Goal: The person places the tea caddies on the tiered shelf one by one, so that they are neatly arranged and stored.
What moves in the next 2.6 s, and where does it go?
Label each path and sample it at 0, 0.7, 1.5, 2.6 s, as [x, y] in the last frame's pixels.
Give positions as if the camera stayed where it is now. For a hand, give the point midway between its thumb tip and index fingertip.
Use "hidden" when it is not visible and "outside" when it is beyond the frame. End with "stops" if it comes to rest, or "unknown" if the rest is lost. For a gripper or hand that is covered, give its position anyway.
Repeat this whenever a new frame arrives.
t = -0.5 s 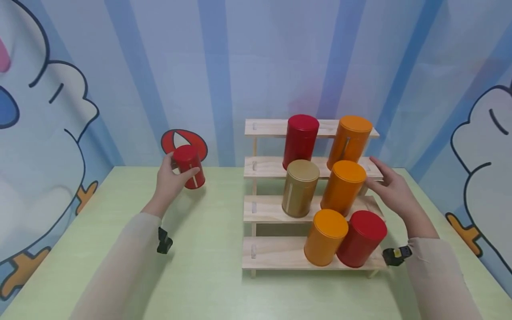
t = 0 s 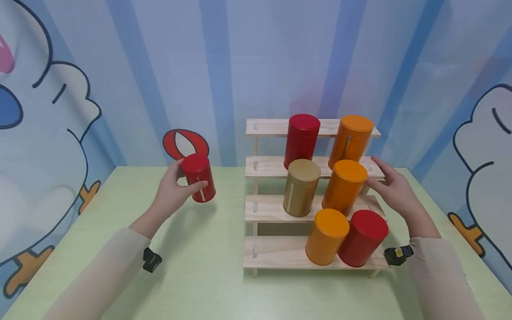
red cylindrical tea caddy: [198, 178] [216, 214] [263, 234] [287, 236]
left hand: [203, 170] [220, 204] [264, 223] [289, 225]

